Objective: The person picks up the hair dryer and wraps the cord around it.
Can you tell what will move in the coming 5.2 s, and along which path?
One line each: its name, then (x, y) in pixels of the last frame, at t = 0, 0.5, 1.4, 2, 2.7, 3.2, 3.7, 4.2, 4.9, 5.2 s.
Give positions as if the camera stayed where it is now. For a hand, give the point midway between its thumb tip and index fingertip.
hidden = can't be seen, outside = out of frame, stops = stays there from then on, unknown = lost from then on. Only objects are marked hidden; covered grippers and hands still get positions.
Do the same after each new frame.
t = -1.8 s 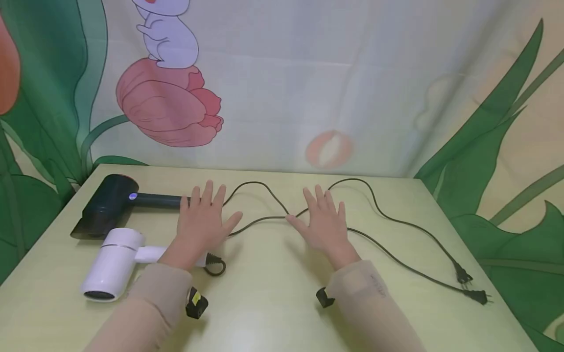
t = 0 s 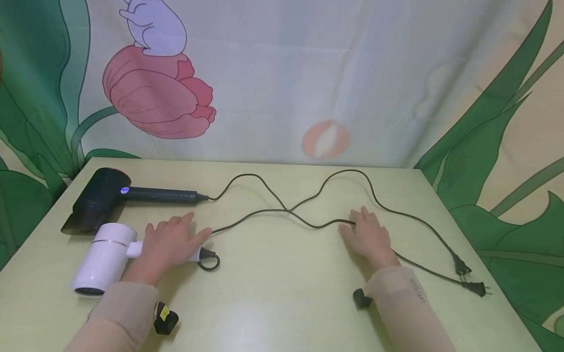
white hair dryer with black cord: (119, 252) (119, 252) (119, 252) (140, 249) (139, 243) (152, 210) (184, 197) (228, 228) (228, 216) (215, 200)
left hand: (205, 216) (199, 231) (144, 216) (125, 231) (126, 231) (138, 200) (171, 181) (216, 199) (209, 201) (193, 189)
right hand: (334, 213) (337, 218) (350, 224) (361, 231) (387, 240) (383, 239) (359, 226) (358, 206) (340, 222) (341, 262)

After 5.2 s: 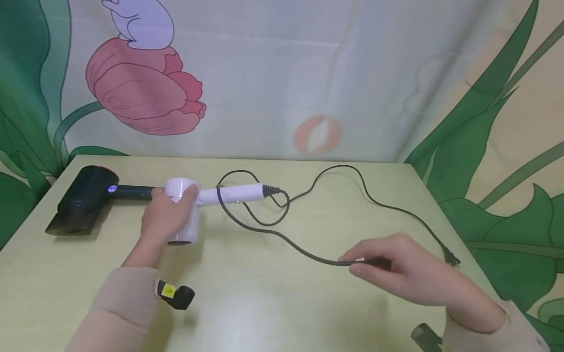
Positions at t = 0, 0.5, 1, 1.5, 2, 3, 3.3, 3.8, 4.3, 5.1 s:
white hair dryer with black cord: (205, 198) (196, 188) (221, 221) (225, 227) (217, 205) (210, 193) (218, 198) (225, 204) (234, 216) (248, 235)
left hand: (184, 187) (178, 177) (204, 189) (210, 194) (194, 184) (188, 174) (194, 176) (203, 179) (214, 186) (233, 202)
right hand: (333, 258) (342, 238) (347, 199) (352, 164) (318, 196) (306, 236) (310, 225) (314, 219) (316, 208) (316, 187)

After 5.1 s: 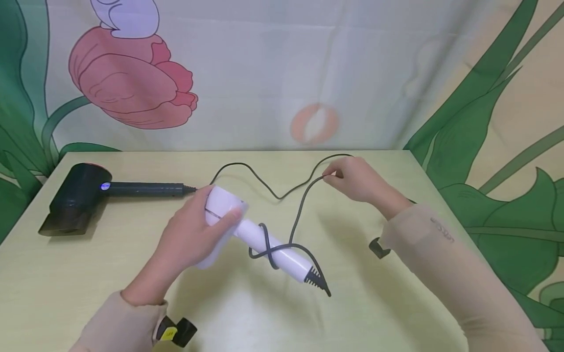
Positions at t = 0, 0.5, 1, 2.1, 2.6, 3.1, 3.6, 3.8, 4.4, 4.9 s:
white hair dryer with black cord: (246, 230) (245, 233) (241, 229) (220, 204) (209, 195) (203, 192) (203, 188) (205, 187) (212, 185) (223, 188)
left hand: (229, 197) (228, 199) (221, 199) (197, 185) (185, 179) (179, 178) (177, 173) (179, 171) (186, 167) (198, 166)
right hand: (313, 178) (302, 162) (284, 158) (243, 213) (240, 252) (257, 261) (269, 248) (275, 240) (278, 223) (276, 214)

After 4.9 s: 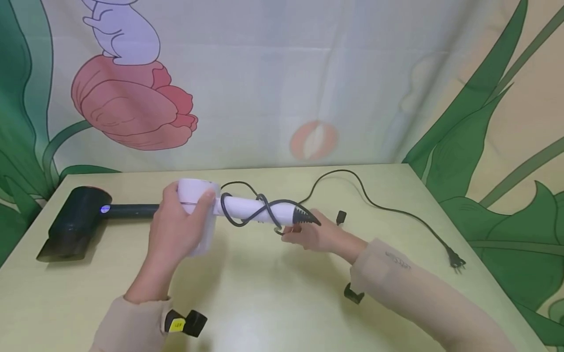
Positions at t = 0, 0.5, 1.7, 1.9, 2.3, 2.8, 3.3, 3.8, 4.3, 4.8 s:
white hair dryer with black cord: (223, 206) (232, 213) (238, 221) (238, 221) (235, 218) (231, 215) (227, 210) (221, 208) (216, 205) (212, 199)
left hand: (197, 185) (206, 189) (219, 194) (218, 194) (215, 195) (209, 193) (203, 188) (198, 187) (193, 185) (187, 181)
right hand: (277, 231) (286, 217) (277, 187) (275, 184) (273, 185) (272, 193) (271, 203) (272, 217) (269, 221) (268, 227)

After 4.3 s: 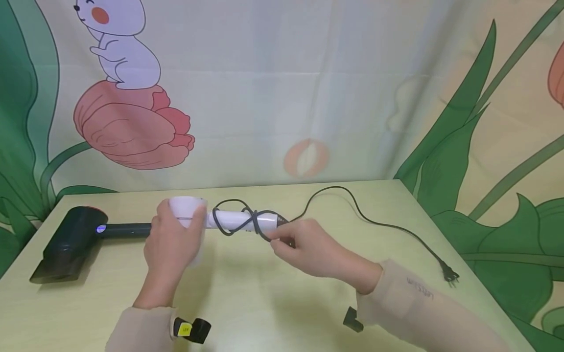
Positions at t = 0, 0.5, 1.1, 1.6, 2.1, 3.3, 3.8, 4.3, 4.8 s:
white hair dryer with black cord: (212, 220) (208, 214) (199, 210) (190, 207) (194, 207) (205, 213) (215, 217) (224, 224) (229, 227)
left hand: (189, 201) (184, 197) (175, 195) (165, 194) (169, 194) (182, 195) (191, 196) (200, 200) (205, 201)
right hand: (264, 234) (263, 241) (263, 256) (272, 265) (270, 266) (276, 251) (284, 245) (288, 233) (291, 215)

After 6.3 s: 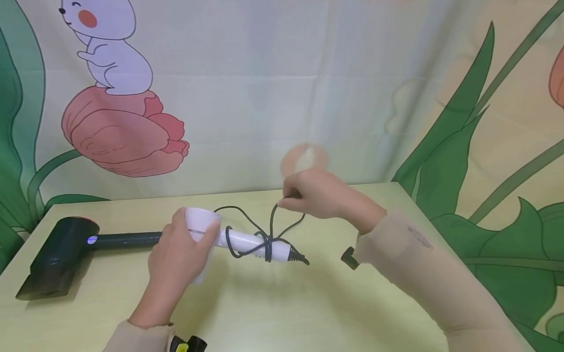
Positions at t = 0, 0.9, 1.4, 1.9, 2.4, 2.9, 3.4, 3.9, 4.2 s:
white hair dryer with black cord: (227, 238) (206, 224) (202, 223) (202, 224) (203, 225) (208, 225) (217, 229) (223, 236) (228, 239)
left hand: (204, 213) (183, 205) (176, 204) (176, 205) (177, 205) (182, 206) (192, 208) (200, 211) (207, 213)
right hand: (281, 203) (264, 239) (260, 250) (257, 260) (264, 256) (269, 253) (271, 253) (273, 247) (276, 249)

